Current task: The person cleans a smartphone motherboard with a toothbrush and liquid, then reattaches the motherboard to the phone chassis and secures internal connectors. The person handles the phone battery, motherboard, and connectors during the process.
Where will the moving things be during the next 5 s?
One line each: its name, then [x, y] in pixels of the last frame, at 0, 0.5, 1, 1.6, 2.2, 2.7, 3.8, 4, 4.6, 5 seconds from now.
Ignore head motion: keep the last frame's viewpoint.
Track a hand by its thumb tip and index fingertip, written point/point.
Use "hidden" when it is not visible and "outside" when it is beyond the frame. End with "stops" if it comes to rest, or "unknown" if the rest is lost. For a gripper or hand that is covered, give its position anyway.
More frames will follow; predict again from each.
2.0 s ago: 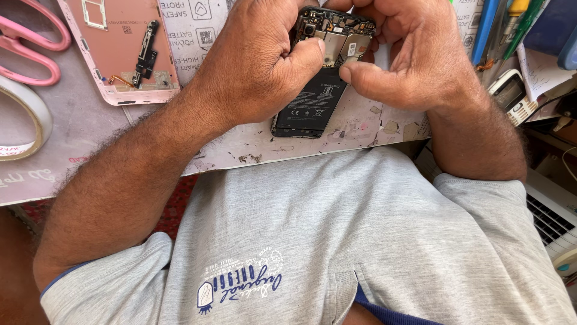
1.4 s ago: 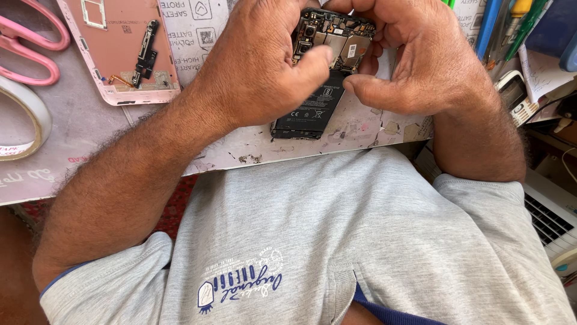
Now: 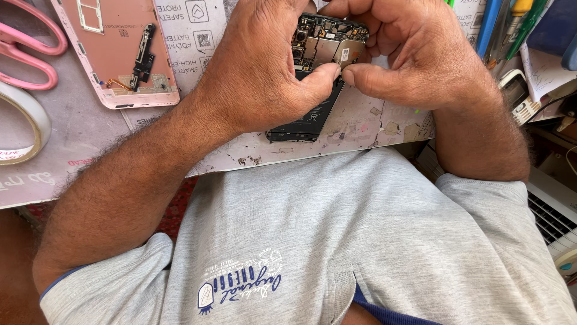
left hand: [326, 73]/outside [325, 70]/[314, 7] [324, 71]/[317, 2] [323, 70]/[318, 0] [331, 68]/[324, 6] [327, 71]/[320, 4] [315, 73]/outside [319, 74]/outside [319, 76]/[315, 3] [315, 73]/[311, 7]

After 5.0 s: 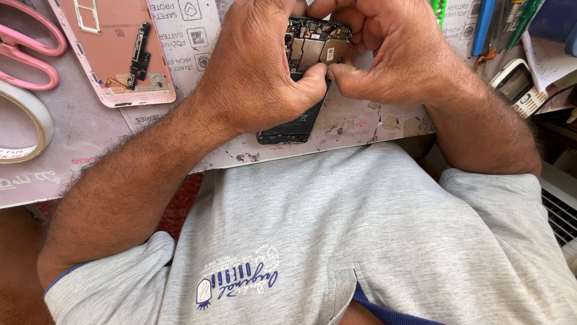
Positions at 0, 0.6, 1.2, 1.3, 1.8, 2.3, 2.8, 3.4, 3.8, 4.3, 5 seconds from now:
left hand: [312, 70]/[305, 3] [300, 68]/outside [299, 71]/outside [297, 69]/outside [299, 58]/outside [293, 56]/outside [296, 59]/outside [295, 53]/outside [298, 52]/[303, 13] [300, 54]/[309, 7] [310, 67]/outside
right hand: [333, 67]/[318, 13] [331, 68]/[321, 16] [333, 65]/[324, 16] [333, 66]/[322, 15] [332, 65]/[318, 12] [328, 67]/[319, 13] [332, 66]/[322, 15] [338, 67]/[326, 17] [340, 76]/[321, 14] [326, 80]/[319, 11] [328, 76]/[318, 16]

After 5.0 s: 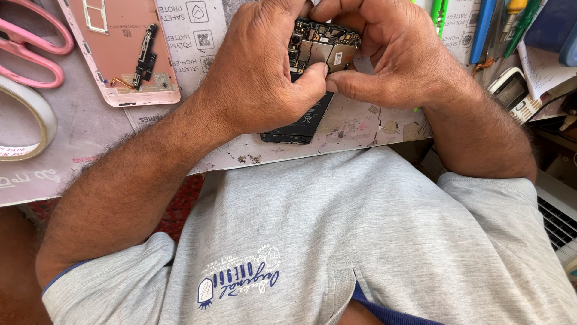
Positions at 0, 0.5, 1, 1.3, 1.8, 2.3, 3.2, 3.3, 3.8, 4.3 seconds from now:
left hand: [313, 69]/outside [317, 69]/outside [321, 68]/outside [320, 72]/outside [319, 71]/outside [316, 70]/outside [318, 72]/[327, 3] [317, 72]/[325, 5] [317, 71]/[320, 8] [317, 72]/outside

